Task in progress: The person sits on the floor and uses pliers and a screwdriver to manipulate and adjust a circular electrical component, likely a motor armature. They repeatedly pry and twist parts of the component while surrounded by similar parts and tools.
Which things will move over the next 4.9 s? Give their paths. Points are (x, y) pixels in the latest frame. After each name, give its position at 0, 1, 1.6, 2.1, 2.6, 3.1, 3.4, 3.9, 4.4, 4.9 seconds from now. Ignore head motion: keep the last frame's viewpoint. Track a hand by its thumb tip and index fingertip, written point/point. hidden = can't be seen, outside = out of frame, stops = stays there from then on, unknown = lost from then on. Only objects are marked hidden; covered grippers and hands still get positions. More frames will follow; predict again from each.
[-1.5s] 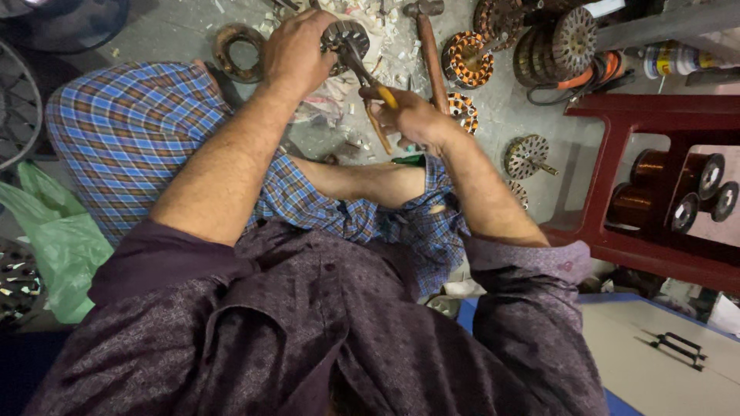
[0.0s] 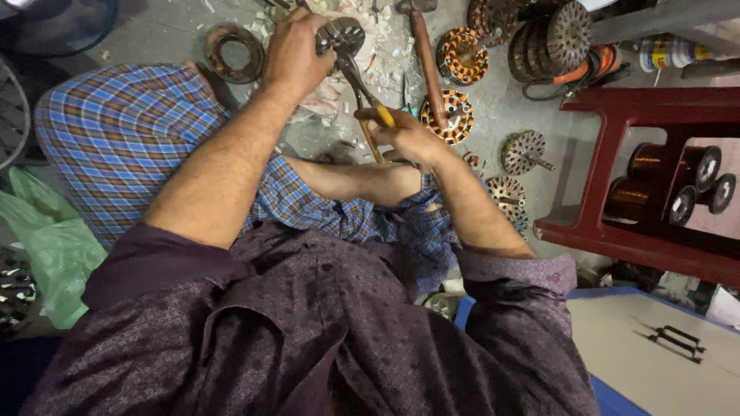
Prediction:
round slotted metal motor armature with shaft: (341, 40) (346, 41) (360, 23) (349, 23) (338, 18) (331, 20) (336, 18) (342, 47) (345, 56) (348, 54)
yellow-handled pliers: (368, 104) (375, 90) (395, 87) (386, 76) (370, 110) (369, 103) (367, 103) (380, 89) (376, 108) (378, 92)
left hand: (333, 56)/(328, 23) (338, 65)/(335, 26) (354, 43)/(348, 6) (348, 30)/(330, 3) outside (316, 1)/outside outside (339, 57)/(330, 27) (337, 69)/(337, 33) (340, 70)/(338, 32)
right hand: (370, 125)/(361, 115) (373, 108)/(385, 110) (389, 104)/(408, 105) (379, 107)/(378, 83) (365, 132)/(358, 118) (367, 124)/(368, 110) (365, 124)/(374, 111) (376, 107)/(380, 96) (377, 128)/(369, 111) (378, 110)/(372, 96)

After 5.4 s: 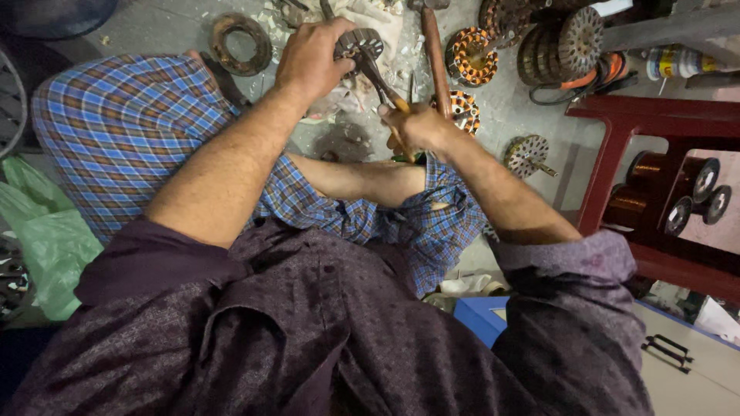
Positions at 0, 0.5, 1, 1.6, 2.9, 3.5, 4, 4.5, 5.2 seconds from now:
left hand: (351, 66)/(353, 29) (347, 66)/(342, 17) (357, 62)/(352, 30) (349, 69)/(344, 30) (352, 70)/(351, 36) (354, 70)/(353, 44) (353, 70)/(351, 43) stops
right hand: (380, 114)/(391, 127) (370, 121)/(381, 129) (389, 113)/(390, 123) (394, 121)/(388, 111) (389, 125)/(399, 141) (396, 118)/(412, 124) (400, 128)/(386, 124) (399, 124)/(385, 112) (389, 121)/(397, 137)

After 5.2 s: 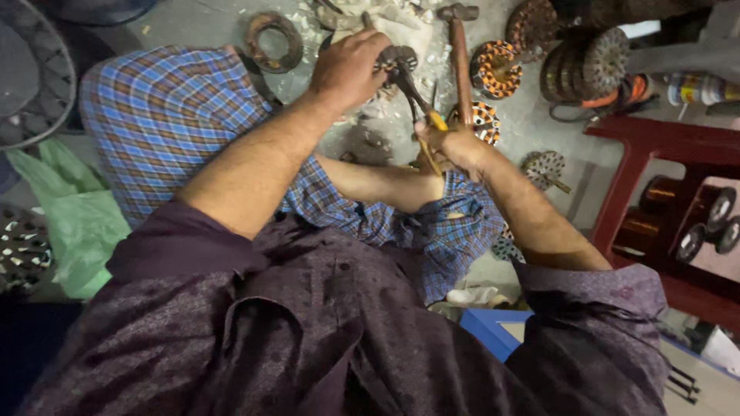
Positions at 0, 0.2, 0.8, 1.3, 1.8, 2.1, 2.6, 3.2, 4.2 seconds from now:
yellow-handled pliers: (421, 109) (420, 115) (420, 113) (416, 111) (421, 106) (421, 110) (408, 118) (421, 115) (422, 109)
right hand: (416, 130)/(422, 146) (406, 140)/(422, 153) (419, 137)/(415, 139) (423, 135)/(414, 131) (428, 127)/(419, 127) (419, 131)/(423, 123) (401, 134)/(408, 140) (421, 134)/(422, 138) (422, 130)/(410, 130)

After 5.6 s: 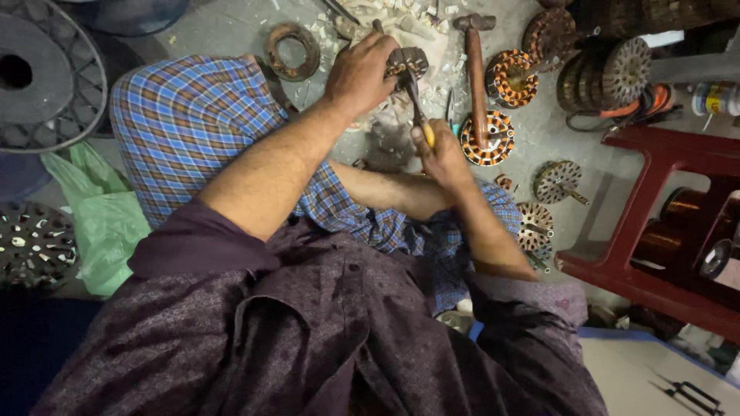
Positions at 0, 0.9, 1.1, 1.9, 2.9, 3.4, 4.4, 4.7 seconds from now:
round slotted metal motor armature with shaft: (405, 65) (422, 55) (419, 46) (411, 32) (396, 71) (391, 86) (392, 82) (392, 88)
yellow-handled pliers: (421, 118) (455, 127) (448, 120) (452, 130) stops
green-handled screwdriver with yellow shaft: hidden hidden hidden hidden (438, 142) (467, 136) hidden hidden
left hand: (392, 81)/(391, 51) (416, 51)/(413, 32) (407, 37)/(407, 23) (385, 13)/(402, 10) (396, 60)/(394, 52) (393, 62)/(388, 59) (391, 55)/(388, 53) (397, 56)/(385, 58)
right hand: (413, 130)/(423, 132) (420, 134)/(426, 120) (415, 139)/(432, 123) (408, 173)/(429, 155) (442, 135)/(447, 130) (470, 149)/(474, 126) unknown

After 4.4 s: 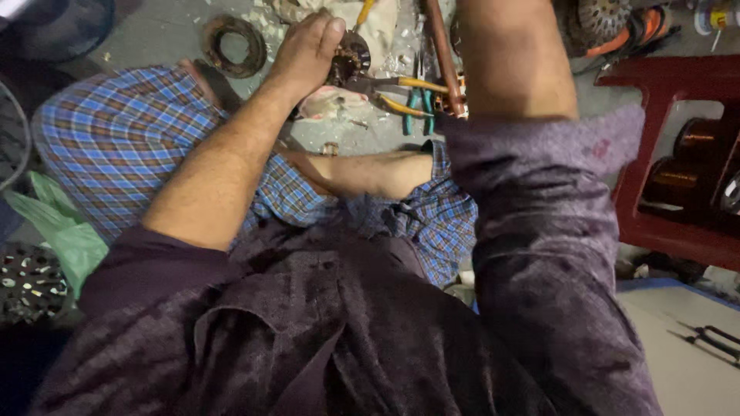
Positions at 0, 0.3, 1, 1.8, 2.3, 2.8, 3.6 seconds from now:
green-handled screwdriver with yellow shaft: hidden hidden (445, 62) (427, 33) hidden hidden (442, 55)

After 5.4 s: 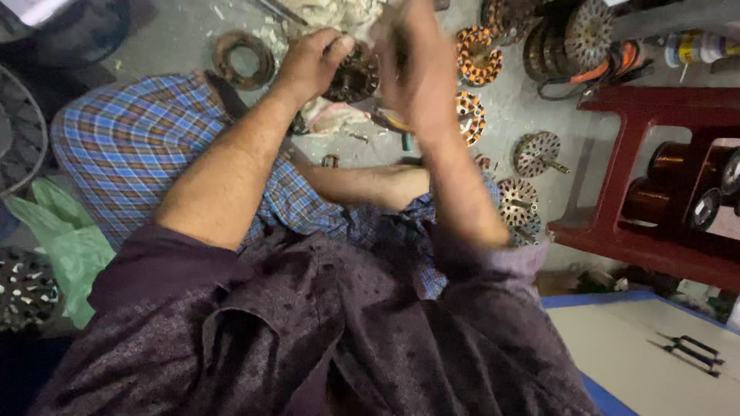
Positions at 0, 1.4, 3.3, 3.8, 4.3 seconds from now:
green-handled screwdriver with yellow shaft: (399, 46) outside (419, 23) hidden hidden
right hand: (375, 34)/(385, 23) outside outside unknown

